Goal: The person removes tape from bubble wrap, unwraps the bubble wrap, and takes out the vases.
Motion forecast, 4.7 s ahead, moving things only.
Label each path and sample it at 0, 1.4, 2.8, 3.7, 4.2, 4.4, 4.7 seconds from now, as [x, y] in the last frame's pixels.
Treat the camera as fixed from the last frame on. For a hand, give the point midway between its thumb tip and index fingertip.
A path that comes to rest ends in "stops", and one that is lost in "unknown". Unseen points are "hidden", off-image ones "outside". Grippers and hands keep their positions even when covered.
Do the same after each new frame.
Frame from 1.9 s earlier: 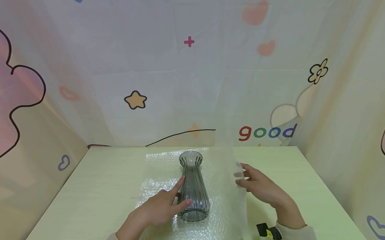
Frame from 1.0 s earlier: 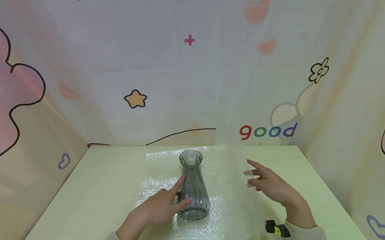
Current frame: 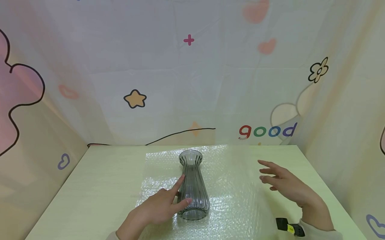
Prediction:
right hand: [256, 166] [237, 173] [235, 175] [231, 179] stops

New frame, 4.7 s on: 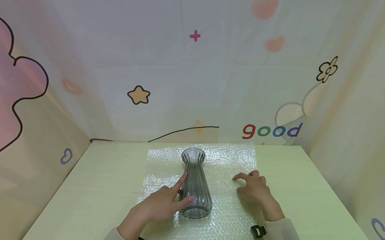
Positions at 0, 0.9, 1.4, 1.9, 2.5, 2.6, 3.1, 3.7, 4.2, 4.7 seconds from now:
right hand: [235, 181] [237, 182] [238, 183] [238, 182] [231, 176] [230, 177] stops

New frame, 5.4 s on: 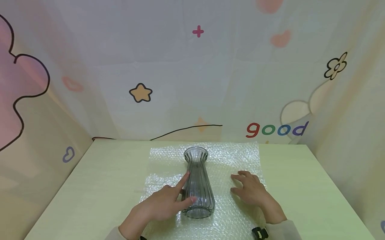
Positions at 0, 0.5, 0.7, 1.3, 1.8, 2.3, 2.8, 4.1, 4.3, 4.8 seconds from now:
right hand: [231, 178] [232, 175] [232, 174] [223, 173] [213, 176] [206, 178] [204, 180] stops

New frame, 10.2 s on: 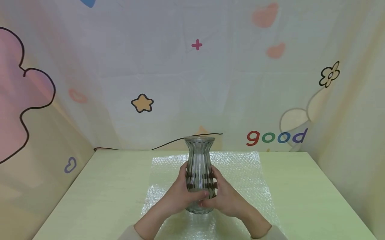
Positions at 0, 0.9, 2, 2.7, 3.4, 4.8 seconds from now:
ribbed gray glass vase: [200, 175] [200, 170] [199, 166] [191, 162] [179, 161] [160, 161]
left hand: [201, 171] [202, 167] [200, 163] [193, 159] [183, 160] [165, 159]
right hand: [203, 177] [205, 171] [205, 167] [198, 163] [187, 164] [169, 165]

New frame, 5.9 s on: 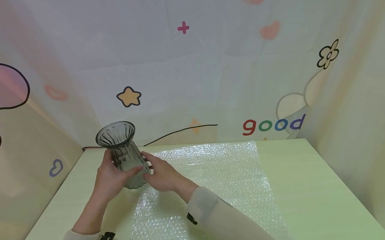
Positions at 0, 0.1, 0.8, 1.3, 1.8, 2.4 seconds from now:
ribbed gray glass vase: [126, 157] [124, 157] [117, 160] stops
left hand: [136, 153] [134, 153] [127, 155] stops
right hand: [148, 159] [146, 159] [139, 157] [136, 158] stops

